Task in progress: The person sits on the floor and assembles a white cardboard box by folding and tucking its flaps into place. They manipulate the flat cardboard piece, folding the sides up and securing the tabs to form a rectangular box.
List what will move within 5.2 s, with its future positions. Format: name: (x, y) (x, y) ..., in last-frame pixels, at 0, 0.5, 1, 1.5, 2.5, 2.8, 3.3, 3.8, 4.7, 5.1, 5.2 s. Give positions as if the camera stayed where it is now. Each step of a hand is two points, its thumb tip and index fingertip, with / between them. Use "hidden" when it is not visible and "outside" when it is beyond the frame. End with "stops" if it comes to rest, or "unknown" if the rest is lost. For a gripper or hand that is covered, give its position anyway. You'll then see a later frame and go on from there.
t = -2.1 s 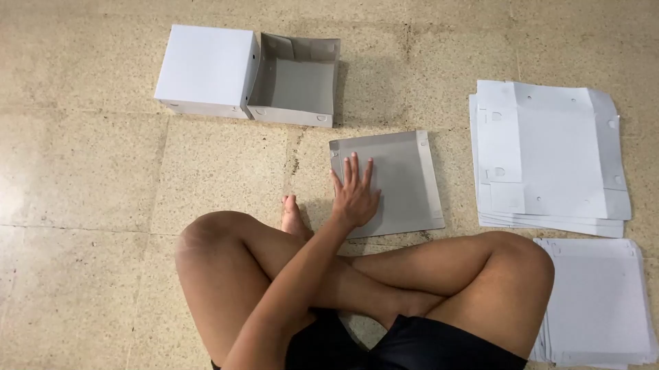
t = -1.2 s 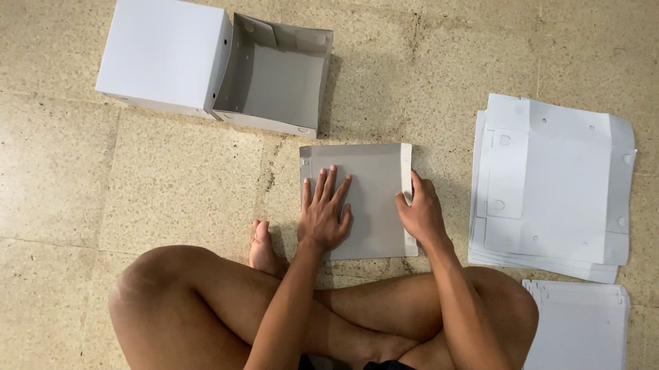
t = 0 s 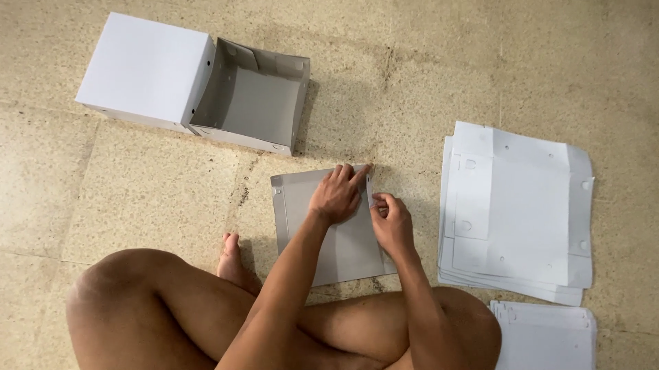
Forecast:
grey and white cardboard box lid: (329, 225) (332, 222) (324, 228) (311, 230) stops
left hand: (360, 192)/(372, 166) (369, 188)/(370, 175) (375, 227)/(367, 193) (358, 242)/(359, 206) (350, 240)/(351, 200) (351, 240)/(351, 200) (353, 243)/(353, 202) (353, 243)/(352, 201) (360, 275)/(369, 226) (357, 276)/(370, 223) (358, 275)/(367, 219)
right hand: (375, 205)/(376, 192) (371, 204)/(371, 183) (376, 258)/(376, 254) (367, 264)/(366, 262) (360, 225)/(361, 226) (358, 201)/(360, 202) (362, 193)/(361, 193) (383, 268)/(382, 266) (366, 281)/(366, 281) stops

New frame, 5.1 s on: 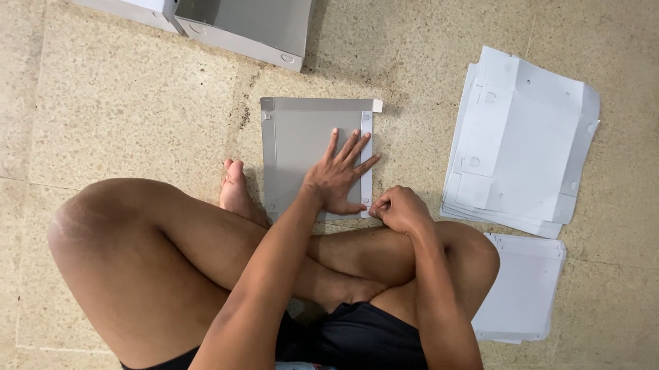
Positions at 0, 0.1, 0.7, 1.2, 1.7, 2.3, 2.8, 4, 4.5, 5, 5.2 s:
left hand: (365, 209)/(382, 155) (366, 208)/(379, 151) (365, 206)/(373, 143) (369, 193)/(369, 142) (359, 138)/(362, 110) (361, 140)/(365, 108) (361, 140)/(366, 108) (361, 146)/(365, 106) stops
right hand: (375, 213)/(371, 213) (375, 212)/(370, 212) (384, 156)/(384, 157) (378, 123)/(368, 105) (375, 120)/(366, 103) (374, 108)/(372, 101) (374, 104)/(375, 102) (373, 135)/(369, 133) (375, 118)/(372, 115) (375, 189)/(370, 190) (373, 195)/(372, 196)

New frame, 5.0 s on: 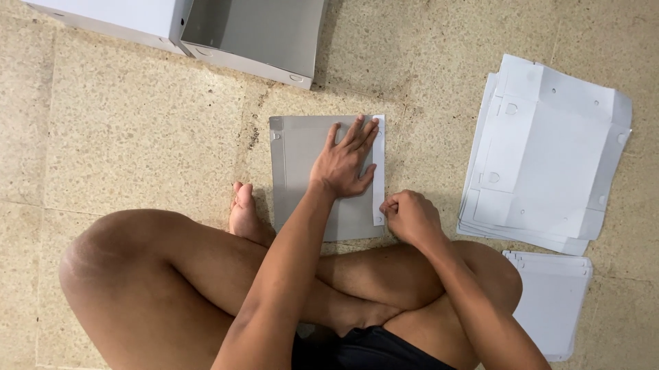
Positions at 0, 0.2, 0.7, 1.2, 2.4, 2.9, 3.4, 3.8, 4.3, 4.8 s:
grey and white cardboard box lid: (328, 178) (329, 178) (327, 179) (327, 178) (373, 164) (372, 122) (389, 121) stops
left hand: (373, 168)/(378, 127) (373, 168)/(378, 128) (372, 168)/(377, 128) (372, 170)/(378, 129) (318, 193)/(302, 163) (316, 170)/(307, 142) (335, 177)/(341, 143) (324, 170)/(345, 146) (333, 171)/(346, 144) (334, 193)/(338, 186)
right hand: (387, 213)/(382, 212) (386, 219)/(384, 218) (388, 231)/(385, 226) (388, 228)/(389, 228) (392, 230)/(418, 178) (402, 183)/(417, 146) (407, 172)/(421, 154) (373, 173)/(380, 147) (352, 182)/(340, 174) (355, 184)/(342, 177)

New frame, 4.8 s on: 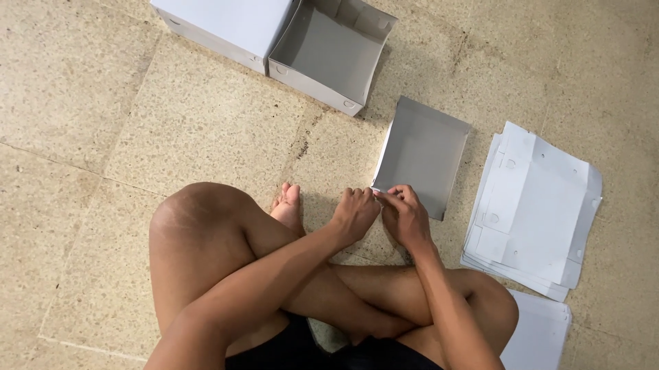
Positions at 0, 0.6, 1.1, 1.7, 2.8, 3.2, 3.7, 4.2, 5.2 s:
grey and white cardboard box lid: (421, 157) (423, 159) (424, 159) (424, 159) (422, 157) (423, 157) (417, 161) (417, 184) (417, 188)
left hand: (363, 212)/(367, 208) (359, 201)/(359, 202) (365, 201)/(371, 178) (367, 203)/(369, 192) (370, 205)/(369, 199) (373, 203)/(374, 189) (376, 207)/(376, 201) (370, 198)/(371, 193) (370, 202)/(370, 206)
right hand: (386, 206)/(376, 198) (388, 208)/(375, 197) (388, 207)/(372, 195) (394, 196)/(383, 180) (382, 170)/(386, 167) (389, 147)/(393, 146) (389, 127)/(389, 126) (385, 179)/(387, 177) (397, 148)/(401, 146)

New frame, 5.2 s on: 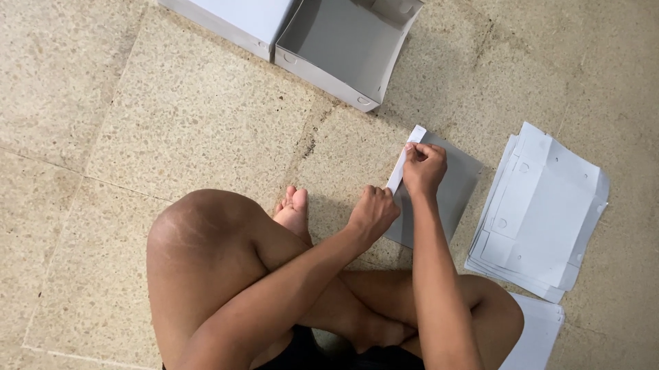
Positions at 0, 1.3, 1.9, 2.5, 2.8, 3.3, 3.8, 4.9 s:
grey and white cardboard box lid: (428, 194) (431, 188) (428, 189) (432, 194) (430, 196) (415, 197) (413, 193) (417, 188)
left hand: (378, 207)/(377, 211) (381, 211)/(380, 217) (378, 212)/(378, 217) (394, 215)/(384, 200) (376, 207)/(383, 178) (356, 199)/(363, 201) (343, 215)/(348, 213) (353, 208)/(352, 205)
right hand: (408, 149)/(412, 146) (408, 140)/(412, 135) (408, 133)/(408, 130) (472, 169)/(471, 172) (456, 248)/(457, 249) (444, 245)/(445, 229) (430, 266)/(431, 251) (435, 251)/(444, 251)

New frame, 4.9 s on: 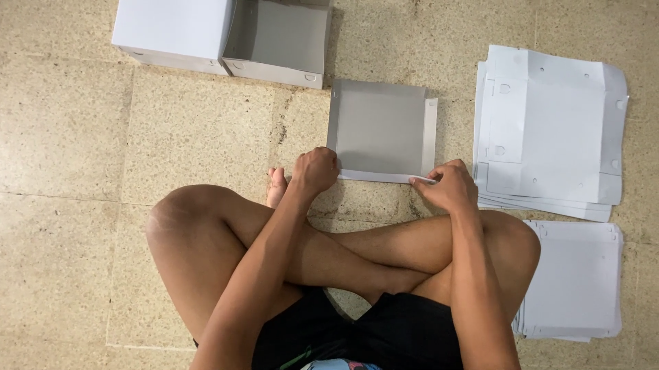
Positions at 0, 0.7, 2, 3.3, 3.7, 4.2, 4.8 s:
grey and white cardboard box lid: (381, 133) (375, 127) (397, 140) (399, 102) (396, 100) (396, 104) (391, 100)
left hand: (331, 169)/(332, 169) (342, 175)/(332, 153) (340, 157)/(345, 150) (379, 154)/(374, 152) (371, 147)/(368, 145) (359, 157)/(345, 131) (346, 140)/(346, 129)
right hand: (414, 184)/(427, 184) (357, 180)/(357, 180) (435, 169)/(446, 169) (447, 149)/(462, 143) (448, 145)/(459, 140) (442, 147)/(457, 135) (450, 143)/(453, 125)

